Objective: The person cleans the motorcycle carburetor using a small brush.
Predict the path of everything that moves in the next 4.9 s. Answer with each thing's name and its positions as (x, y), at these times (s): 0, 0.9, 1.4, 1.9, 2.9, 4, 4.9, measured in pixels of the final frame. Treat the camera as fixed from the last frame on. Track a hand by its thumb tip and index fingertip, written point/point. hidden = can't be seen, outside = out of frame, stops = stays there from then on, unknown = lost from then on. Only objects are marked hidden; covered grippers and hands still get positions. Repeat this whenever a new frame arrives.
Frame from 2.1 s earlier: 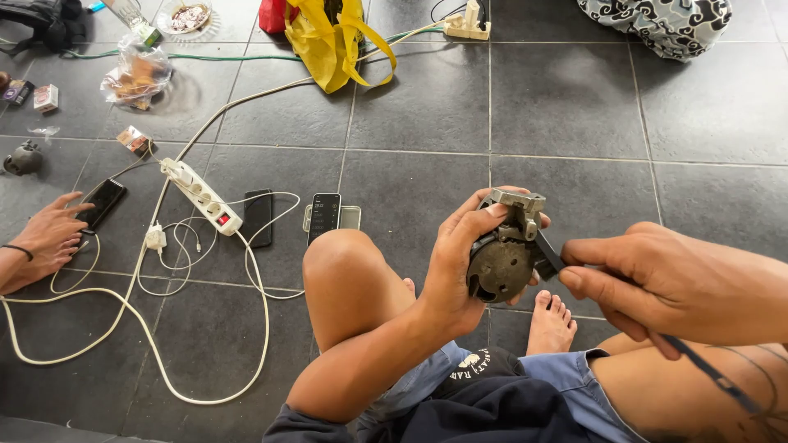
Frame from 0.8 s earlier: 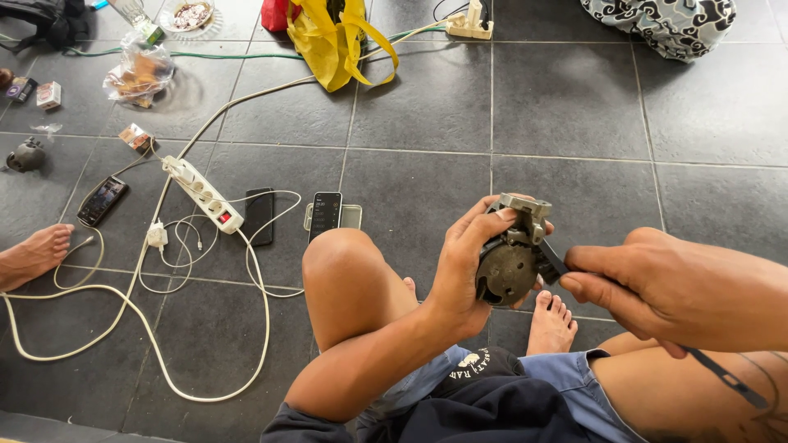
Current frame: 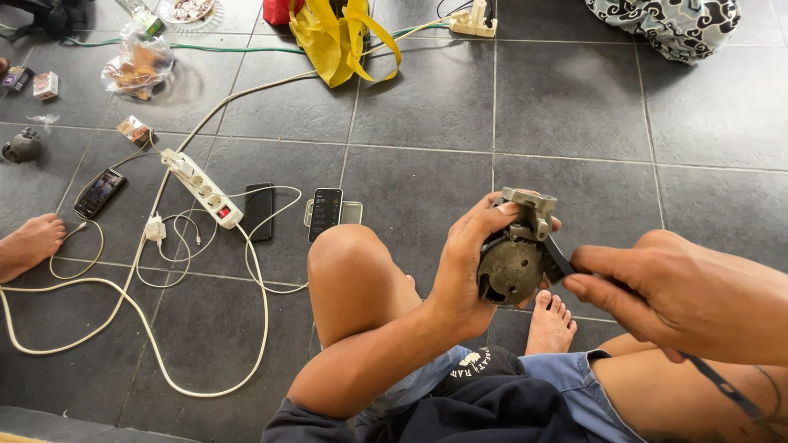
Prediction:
grey metal carburetor part: (513, 250) (536, 266) (537, 259) (529, 245) (525, 239) (526, 225) (521, 217)
small dark blue brush: (650, 327) (667, 302) (632, 291) (594, 304) (608, 245) (616, 243) (619, 262)
left hand: (516, 206)/(535, 210) (547, 227)/(570, 221) (542, 215)/(565, 217) (533, 204)/(546, 210) (525, 198)/(548, 213) (521, 195)/(557, 209) (527, 195)/(533, 193)
right hand: (573, 287)/(610, 308) (614, 307)/(633, 315) (592, 293)/(601, 287) (566, 312)/(599, 306) (586, 244)/(613, 243) (592, 251)/(609, 251) (599, 267)/(610, 269)

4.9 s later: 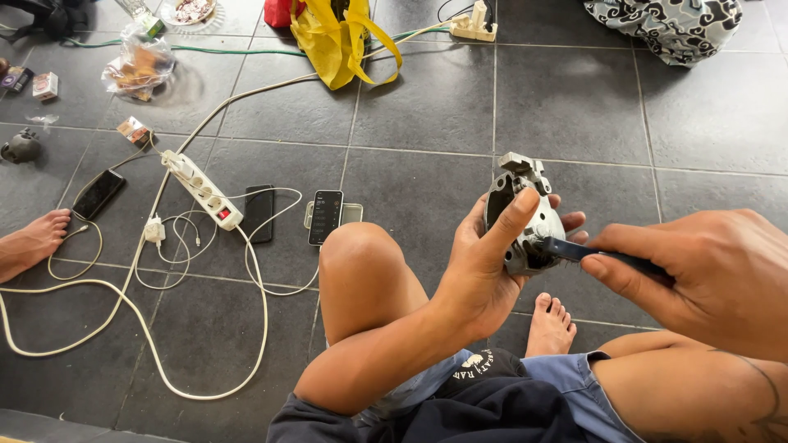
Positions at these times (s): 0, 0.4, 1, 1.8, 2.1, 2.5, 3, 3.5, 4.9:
grey metal carburetor part: (523, 217) (533, 212) (536, 209) (536, 209) (535, 215) (539, 225) (531, 228) (525, 227) (536, 242)
small dark blue brush: (619, 262) (630, 237) (645, 224) (638, 238) (639, 256) (630, 244) (613, 282) (616, 233) (640, 242)
left hand: (530, 195)/(534, 194) (560, 229)/(547, 198) (553, 223)/(552, 192) (535, 206)/(541, 183) (549, 230)/(545, 177) (541, 209)/(556, 190) (524, 195)/(545, 191) (518, 192)/(541, 196) (541, 208)/(552, 210)
right hand: (600, 267)/(611, 269) (604, 240)/(609, 248) (614, 224)/(614, 234) (611, 238)/(608, 243) (613, 259)/(613, 265) (608, 247)/(611, 251) (590, 289)/(611, 289) (592, 233)/(605, 235) (608, 244)/(623, 245)

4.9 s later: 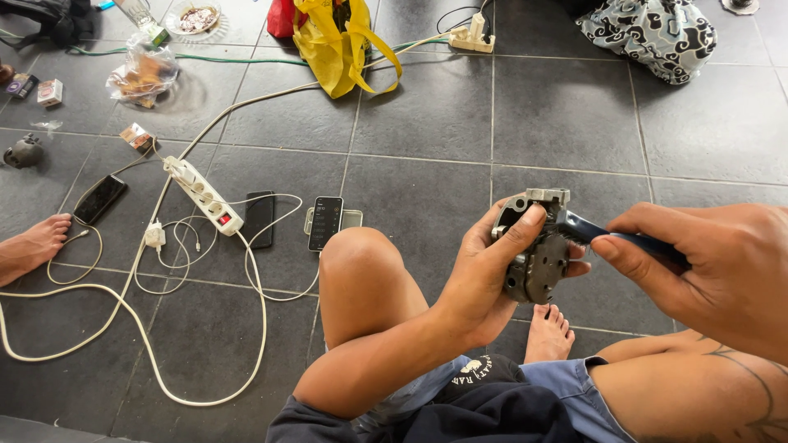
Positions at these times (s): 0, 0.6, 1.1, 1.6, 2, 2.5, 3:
small dark blue brush: (634, 245) (622, 220) (618, 241) (631, 235) (629, 210) (627, 210) (630, 237)
left hand: (538, 211)/(549, 214) (543, 219)/(545, 209) (537, 219)/(544, 214) (540, 225)/(533, 206) (540, 228)/(532, 207) (544, 227)/(535, 208) (549, 239)/(540, 209)
right hand: (603, 246)/(618, 249) (596, 215)/(615, 230) (591, 237)/(610, 247) (598, 232)/(617, 233) (598, 205)/(625, 209) (598, 206)/(624, 208) (601, 240)/(623, 238)

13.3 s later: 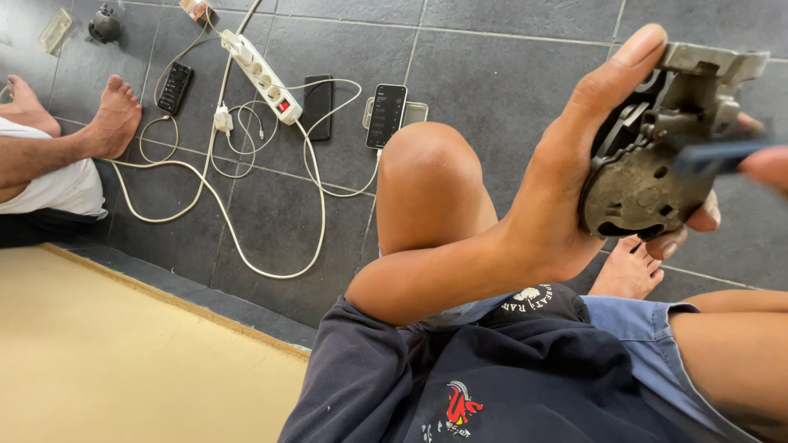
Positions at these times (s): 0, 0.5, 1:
left hand: (647, 35)/(757, 139) (659, 35)/(753, 136) (661, 38)/(737, 115)

